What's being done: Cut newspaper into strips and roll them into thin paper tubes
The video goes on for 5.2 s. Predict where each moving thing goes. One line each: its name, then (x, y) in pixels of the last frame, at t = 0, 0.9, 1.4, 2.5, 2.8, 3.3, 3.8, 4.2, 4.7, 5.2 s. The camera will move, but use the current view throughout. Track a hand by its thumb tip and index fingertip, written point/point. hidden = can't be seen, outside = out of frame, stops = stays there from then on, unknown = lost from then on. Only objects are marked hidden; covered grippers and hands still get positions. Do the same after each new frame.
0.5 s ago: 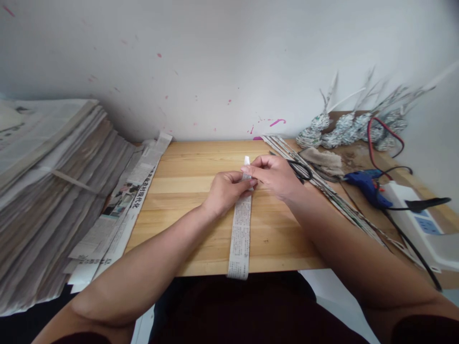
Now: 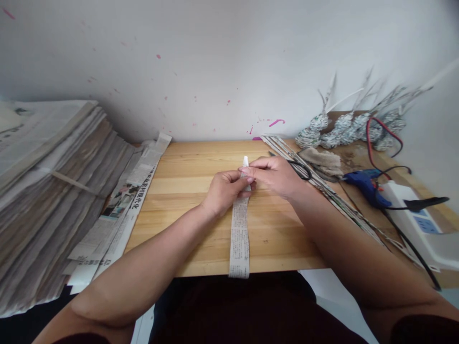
left hand: (259, 179)/(254, 183) (260, 195)/(257, 182) (259, 184)/(253, 183) (257, 178)/(257, 183) (260, 188)/(259, 184) (260, 180)/(255, 185) (263, 192)/(261, 188) (263, 192)/(261, 190) (263, 195)/(263, 191) (266, 196)/(263, 194)
right hand: (242, 170)/(244, 178) (242, 166)/(244, 171) (243, 167)/(245, 171) (242, 169)/(246, 172) (243, 169)/(250, 172) (242, 167)/(251, 171) (239, 171)/(253, 175) (243, 171)/(252, 174) (243, 169)/(253, 173) (243, 170)/(256, 174)

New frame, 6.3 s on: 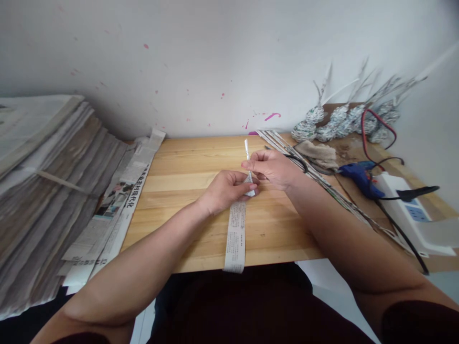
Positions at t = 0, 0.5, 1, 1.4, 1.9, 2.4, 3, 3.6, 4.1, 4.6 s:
partly rolled newspaper strip: (238, 209) (239, 210) (237, 207) (235, 206) (224, 164) (211, 144) (215, 147) (210, 149) (211, 144) (206, 142)
left hand: (261, 186)/(260, 186) (263, 188)/(262, 189) (260, 185)/(259, 185) (259, 189)/(256, 189) (213, 175)/(210, 174) (170, 92)/(168, 92) (234, 139)/(242, 141) (197, 136)/(221, 143) (240, 150)/(244, 148) (232, 145)/(226, 148)
right hand: (239, 163)/(255, 168) (239, 163)/(255, 167) (241, 169)/(247, 171) (246, 161)/(254, 164) (288, 126)/(295, 134) (275, 132)/(279, 139) (254, 137)/(261, 147) (250, 142)/(256, 151) (242, 151)/(249, 158) (244, 151)/(249, 153)

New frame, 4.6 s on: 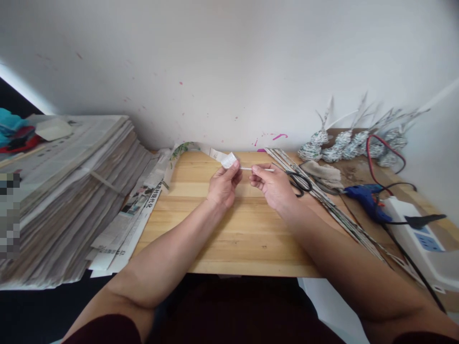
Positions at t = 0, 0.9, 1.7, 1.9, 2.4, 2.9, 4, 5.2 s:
right hand: (251, 167)/(256, 168) (247, 175)/(251, 178) (246, 179)/(248, 184) (246, 178)/(249, 185) (246, 179)/(246, 190) stops

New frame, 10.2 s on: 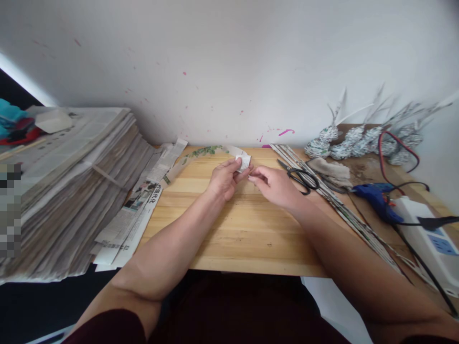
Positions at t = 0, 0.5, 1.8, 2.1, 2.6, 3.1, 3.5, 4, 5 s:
partly rolled newspaper strip: (235, 152) (235, 152) (237, 152) (237, 152) (237, 154) (237, 154) (238, 155) (238, 156) (245, 160)

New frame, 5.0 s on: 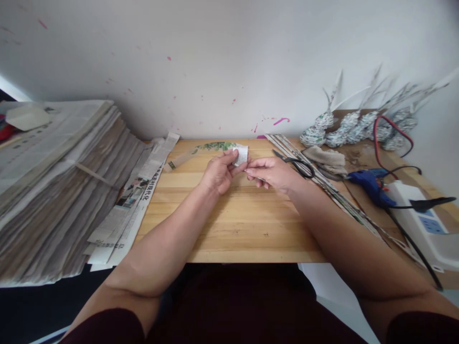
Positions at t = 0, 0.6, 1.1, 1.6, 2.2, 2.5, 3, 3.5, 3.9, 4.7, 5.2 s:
left hand: (238, 151)/(239, 151) (224, 145)/(225, 142) (243, 159)/(240, 157) (251, 168)/(250, 161) (248, 168)/(248, 162) (246, 165)/(238, 157) (252, 170)/(252, 167) (251, 169)/(251, 170) (250, 170)/(250, 170) (251, 170)/(247, 169) (250, 172)/(244, 171)
right hand: (246, 171)/(245, 172) (245, 178)/(249, 180) (251, 168)/(254, 170) stops

